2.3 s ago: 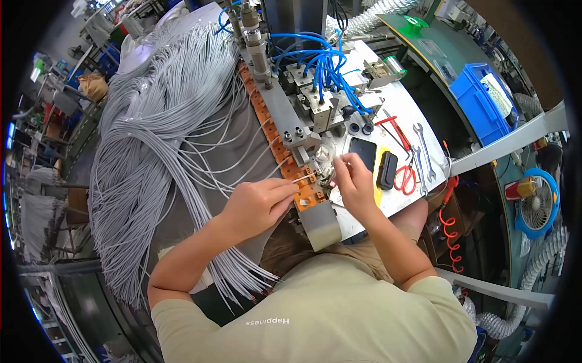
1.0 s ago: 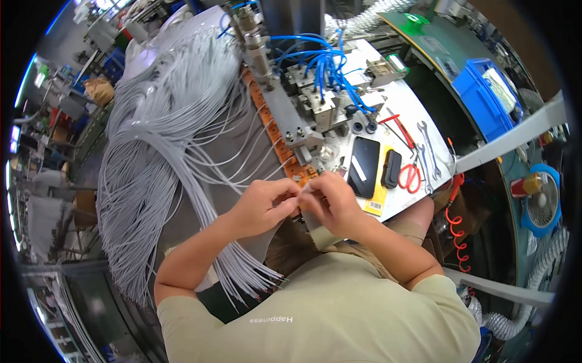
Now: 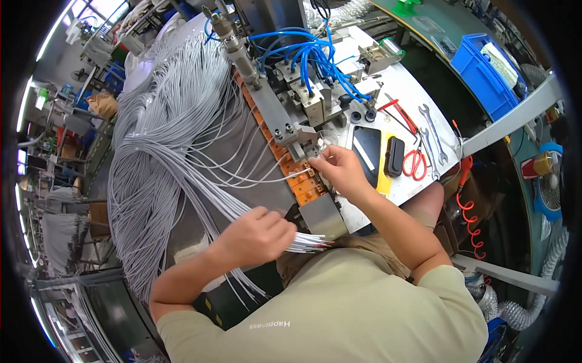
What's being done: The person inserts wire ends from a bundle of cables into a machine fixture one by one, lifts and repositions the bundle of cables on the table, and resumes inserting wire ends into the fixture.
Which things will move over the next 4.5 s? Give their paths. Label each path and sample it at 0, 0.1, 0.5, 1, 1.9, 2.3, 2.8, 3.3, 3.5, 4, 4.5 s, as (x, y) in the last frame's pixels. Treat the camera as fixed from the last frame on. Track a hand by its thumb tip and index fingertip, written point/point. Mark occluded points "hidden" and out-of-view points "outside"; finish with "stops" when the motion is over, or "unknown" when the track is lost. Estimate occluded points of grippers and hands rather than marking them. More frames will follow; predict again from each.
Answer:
bundle of grey cables: (218, 200) (221, 197) (208, 194) (205, 191) (209, 192) (207, 194) stops
single grey cable: (284, 178) (284, 178) (278, 160) hidden hidden hidden hidden hidden hidden hidden hidden
single grey cable: hidden hidden hidden hidden hidden (289, 190) (295, 175) (300, 174) hidden hidden hidden
left hand: (280, 233)/(285, 231) (291, 234)/(298, 230) (289, 192)/(290, 177) (285, 187)/(288, 185) (286, 195)/(284, 185) (288, 199)/(289, 192) (287, 205)/(290, 188) (292, 199)/(294, 184) (288, 195)/(287, 185) stops
right hand: (311, 160)/(320, 166) (312, 160)/(319, 167) (313, 160)/(318, 167) (309, 214)/(312, 207) (300, 191)/(301, 184) (298, 197)/(302, 190) (318, 162)/(327, 163) (316, 161)/(321, 167) (325, 157)/(327, 164) (301, 191)/(303, 185) (298, 192)/(301, 187)

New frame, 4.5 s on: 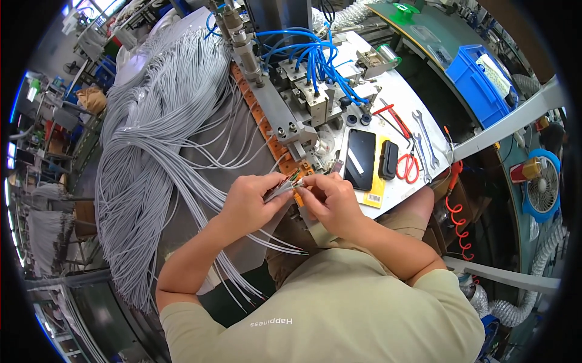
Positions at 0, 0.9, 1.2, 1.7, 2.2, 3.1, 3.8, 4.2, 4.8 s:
single grey cable: (289, 188) (293, 178) (300, 175) hidden hidden hidden hidden hidden hidden
left hand: (286, 194)/(285, 184) (284, 215)/(289, 203) (291, 200)/(294, 186) (288, 194)/(288, 190) (285, 196)/(284, 185) (288, 206)/(293, 192) (288, 197)/(288, 194) (287, 196)/(286, 188) (288, 196)/(288, 194)
right hand: (299, 192)/(303, 187) (318, 164)/(323, 169) (315, 163)/(319, 167) (308, 204)/(312, 198) (300, 195)/(303, 186) (312, 161)/(319, 166) (317, 189)/(319, 189) (300, 192)/(303, 185) (303, 196)/(305, 188)

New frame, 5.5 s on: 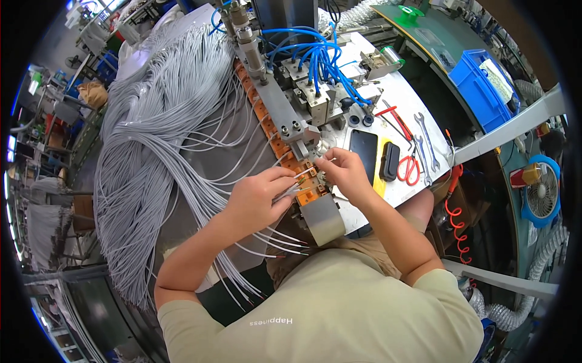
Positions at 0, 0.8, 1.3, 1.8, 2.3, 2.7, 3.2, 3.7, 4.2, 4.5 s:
left hand: (292, 197)/(297, 183) (290, 192)/(290, 186) (289, 197)/(287, 191) (286, 187)/(286, 174) (295, 197)/(298, 185) (291, 200)/(296, 184) (290, 202)/(295, 184) (291, 194)/(292, 179) (289, 192)/(290, 185) (290, 192)/(289, 185)
right hand: (317, 160)/(322, 166) (306, 188)/(308, 183) (301, 196)/(304, 190) (313, 170)/(320, 168) (317, 160)/(322, 166) (317, 162)/(323, 166) (318, 163)/(324, 167) (320, 160)/(322, 165) (305, 190)/(309, 182) (303, 191)/(307, 184)

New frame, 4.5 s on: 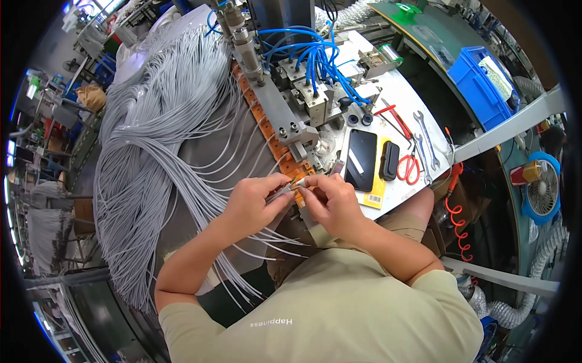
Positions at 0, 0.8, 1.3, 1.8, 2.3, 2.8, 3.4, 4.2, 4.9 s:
left hand: (288, 194)/(287, 187) (291, 210)/(295, 199) (286, 192)/(286, 185) (290, 193)/(291, 187) (291, 193)/(291, 185) (290, 194)/(294, 184) (291, 199)/(293, 188) (288, 196)/(289, 187) (286, 198)/(287, 188)
right hand: (301, 193)/(305, 185) (316, 162)/(323, 167) (323, 158)/(325, 165) (305, 191)/(306, 184) (302, 192)/(305, 188) (302, 189)/(309, 185) (313, 159)/(319, 165) (304, 192)/(305, 184) (307, 183)/(311, 180)

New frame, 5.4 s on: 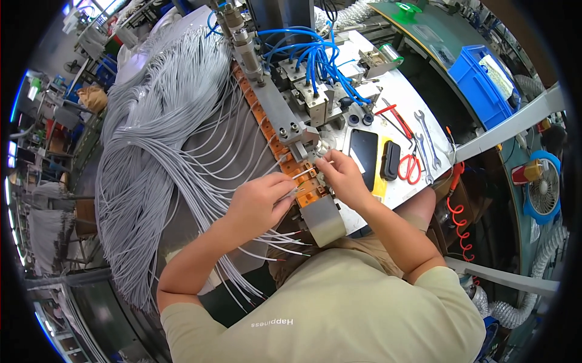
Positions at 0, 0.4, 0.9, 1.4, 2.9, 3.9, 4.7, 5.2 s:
left hand: (293, 195)/(295, 184) (290, 191)/(293, 184) (294, 197)/(293, 190) (290, 199)/(295, 186) (285, 194)/(287, 184) (288, 194)/(295, 181) (290, 192)/(292, 184) (289, 196)/(293, 196)
right hand: (317, 161)/(321, 167) (316, 182)/(319, 178) (305, 194)/(308, 189) (322, 163)/(327, 166) (299, 197)/(299, 187) (316, 163)/(322, 167) (304, 190)/(305, 184) (300, 189)/(306, 181)

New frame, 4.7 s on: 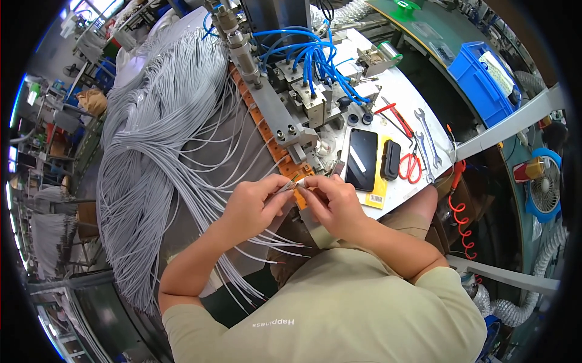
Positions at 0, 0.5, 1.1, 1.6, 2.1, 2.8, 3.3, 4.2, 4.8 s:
single grey cable: hidden hidden hidden hidden hidden hidden hidden (295, 191) (297, 179)
left hand: (290, 195)/(291, 187) (289, 199)/(292, 199) (290, 199)/(292, 187) stops
right hand: (303, 193)/(304, 187) (300, 192)/(305, 184) (315, 163)/(320, 167) (306, 194)/(311, 188) (304, 193)/(305, 187) (309, 177)/(318, 172) (314, 161)/(319, 168) (303, 200)/(305, 192) (319, 166)/(325, 165)

